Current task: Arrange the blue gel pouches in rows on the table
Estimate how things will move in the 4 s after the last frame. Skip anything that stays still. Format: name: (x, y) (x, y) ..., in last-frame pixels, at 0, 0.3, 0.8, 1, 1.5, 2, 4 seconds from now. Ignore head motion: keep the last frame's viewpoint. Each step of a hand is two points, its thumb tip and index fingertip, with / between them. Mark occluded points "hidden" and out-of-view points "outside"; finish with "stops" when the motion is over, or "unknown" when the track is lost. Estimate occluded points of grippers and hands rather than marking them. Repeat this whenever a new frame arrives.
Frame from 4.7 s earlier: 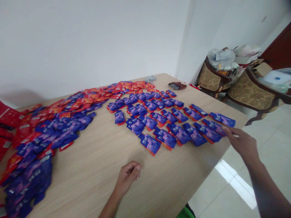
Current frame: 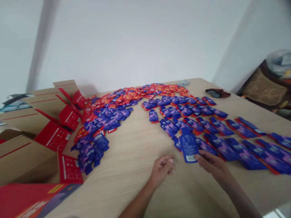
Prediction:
blue gel pouch: (189, 145) (275, 152) (286, 160) (276, 155) (269, 154) (266, 153) (268, 155)
left hand: (172, 160)/(175, 160) (175, 161)/(174, 166) stops
right hand: (196, 157)/(195, 156) (276, 170)/(272, 168) outside outside (290, 161)/(284, 156) (289, 161)/(289, 160) outside/(289, 164)

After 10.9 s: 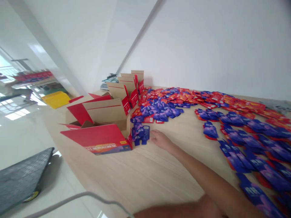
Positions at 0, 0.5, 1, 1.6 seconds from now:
blue gel pouch: (145, 133) (145, 132) (166, 139) (187, 161)
right hand: (151, 139)/(149, 133) (143, 138)/(146, 127) (167, 142)/(163, 139) (188, 164)/(189, 154)

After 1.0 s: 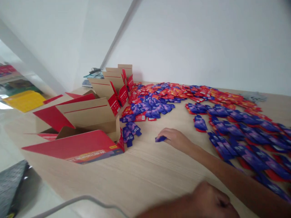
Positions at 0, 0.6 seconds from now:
blue gel pouch: (161, 139) (182, 158)
right hand: (162, 140)/(157, 138) (183, 161)/(183, 150)

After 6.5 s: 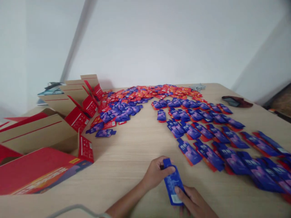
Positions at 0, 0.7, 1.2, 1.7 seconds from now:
blue gel pouch: (173, 182) (190, 122) (163, 113) (176, 123)
left hand: (176, 171)/(174, 165) (177, 154)/(180, 159) (176, 153)/(177, 157) (176, 153)/(177, 157)
right hand: (176, 190)/(175, 203) (194, 123)/(199, 133) (162, 113)/(165, 114) (176, 126)/(178, 127)

